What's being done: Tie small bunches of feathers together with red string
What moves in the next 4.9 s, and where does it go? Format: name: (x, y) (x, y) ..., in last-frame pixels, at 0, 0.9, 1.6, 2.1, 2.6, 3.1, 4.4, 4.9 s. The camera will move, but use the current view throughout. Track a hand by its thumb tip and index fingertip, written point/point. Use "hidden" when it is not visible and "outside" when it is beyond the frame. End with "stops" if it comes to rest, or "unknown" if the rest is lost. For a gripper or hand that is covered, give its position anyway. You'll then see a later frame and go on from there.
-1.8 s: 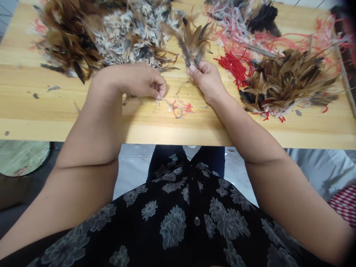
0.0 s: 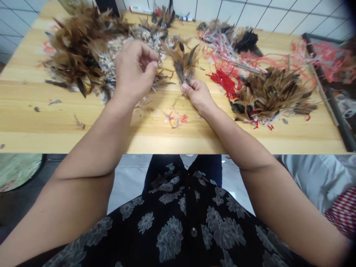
small bunch of brown feathers: (183, 65) (178, 69) (166, 70) (165, 71) (163, 68) (165, 72) hidden (200, 23)
left hand: (158, 71)/(155, 64) (188, 90)/(172, 90) (183, 81)/(167, 87) (182, 82)/(169, 88) (183, 81)/(167, 90) (185, 90)/(169, 91) unknown
right hand: (175, 82)/(178, 92) (162, 89)/(177, 97) (163, 91)/(171, 98) (162, 95)/(171, 98) (162, 90)/(171, 96) (171, 97)/(171, 101) unknown

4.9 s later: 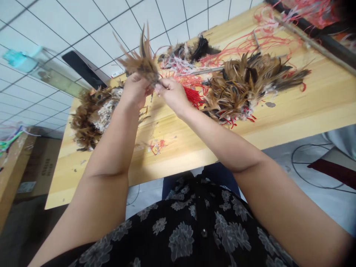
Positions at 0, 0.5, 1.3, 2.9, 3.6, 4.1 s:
small bunch of brown feathers: (145, 67) (150, 84) (155, 86) (135, 104) (158, 118) (142, 97)
short red string: hidden hidden (150, 105) hidden (160, 111) (152, 111)
left hand: (162, 75)/(147, 81) (156, 95)/(145, 99) (151, 103)/(143, 109) unknown
right hand: (151, 84)/(154, 93) (157, 97)/(162, 103) (162, 101)/(162, 107) (146, 110)/(152, 118) (166, 111)/(162, 117) (150, 105)/(155, 113)

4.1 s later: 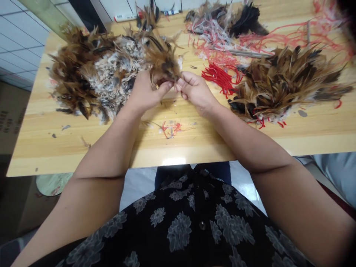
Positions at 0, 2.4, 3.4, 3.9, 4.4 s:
small bunch of brown feathers: (164, 63) (183, 52) (163, 65) (180, 90) (162, 75)
short red string: (171, 85) (192, 71) (173, 86) stops
right hand: (170, 77)/(175, 89) (183, 74)/(191, 79) (167, 85)/(177, 88) (183, 83)/(188, 87) (169, 82)/(181, 90)

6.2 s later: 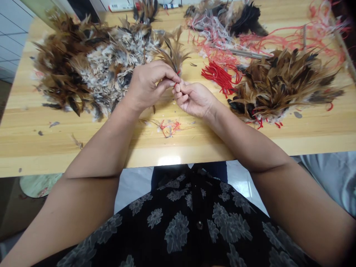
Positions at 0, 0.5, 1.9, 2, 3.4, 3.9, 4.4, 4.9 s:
small bunch of brown feathers: (174, 56) (176, 55) (177, 54) (177, 54) (179, 54) (181, 55) (183, 60) (178, 62)
short red string: (176, 83) (176, 86) (180, 77) (180, 77) (178, 75) (180, 75) (179, 75) (176, 79)
left hand: (178, 87)/(178, 83) (175, 87)/(178, 81) (176, 81)/(175, 76) (176, 78)/(178, 76) (179, 70)/(174, 76) (178, 69)/(172, 73) (173, 74)/(166, 71) (177, 83)/(166, 74)
right hand: (173, 87)/(177, 82) (170, 84)/(177, 82) (172, 78)/(182, 83) (172, 79)/(182, 83) (175, 79)/(179, 85) (174, 81)/(179, 86) (169, 79)/(174, 89) (173, 75)/(179, 77)

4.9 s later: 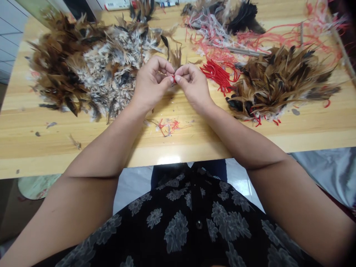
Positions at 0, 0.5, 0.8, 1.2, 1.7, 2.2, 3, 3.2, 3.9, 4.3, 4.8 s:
small bunch of brown feathers: (176, 61) (176, 63) (178, 64) (177, 64) (176, 61) (177, 65) (179, 76) (178, 76) (177, 75) (178, 74) (180, 74)
short red string: (174, 78) (174, 80) (177, 84) (178, 82) (175, 80) (178, 83) (180, 87) (179, 89) (178, 88) (179, 88) (185, 87)
left hand: (175, 82)/(164, 72) (176, 80)/(168, 74) (179, 84)/(169, 78) (179, 84)/(168, 77) (180, 82)/(169, 76) (181, 83)/(172, 81) (180, 82)/(171, 83) (180, 84)/(170, 84) (173, 88)/(163, 87) (168, 90)/(166, 87) (181, 86)/(170, 87)
right hand: (171, 74)/(177, 75) (173, 79)/(176, 81) (175, 79)/(179, 82) (177, 79)/(182, 81) (173, 79)/(177, 81) (180, 84)/(174, 84) (186, 86)/(180, 88) (186, 88)/(181, 89) (193, 89)/(184, 83) stops

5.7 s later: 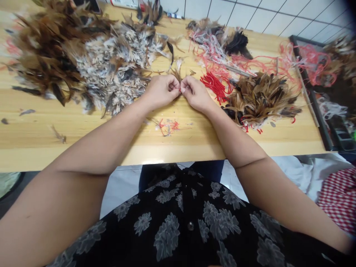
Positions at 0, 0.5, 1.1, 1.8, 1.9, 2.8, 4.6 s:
small bunch of brown feathers: (179, 75) (179, 76) (180, 78) (180, 79) (180, 79) (181, 79) (184, 84)
left hand: (176, 93)/(175, 91) (178, 91)/(175, 88) (183, 91)/(175, 90) (180, 88)/(175, 85) (181, 88)/(174, 85) (183, 88)/(174, 80) (180, 94)/(176, 92)
right hand: (181, 89)/(176, 90) (180, 91)/(174, 87) (179, 88)/(175, 91) (180, 86)/(180, 93) (178, 89)/(179, 95) (180, 81)/(181, 87) (183, 85)/(185, 86)

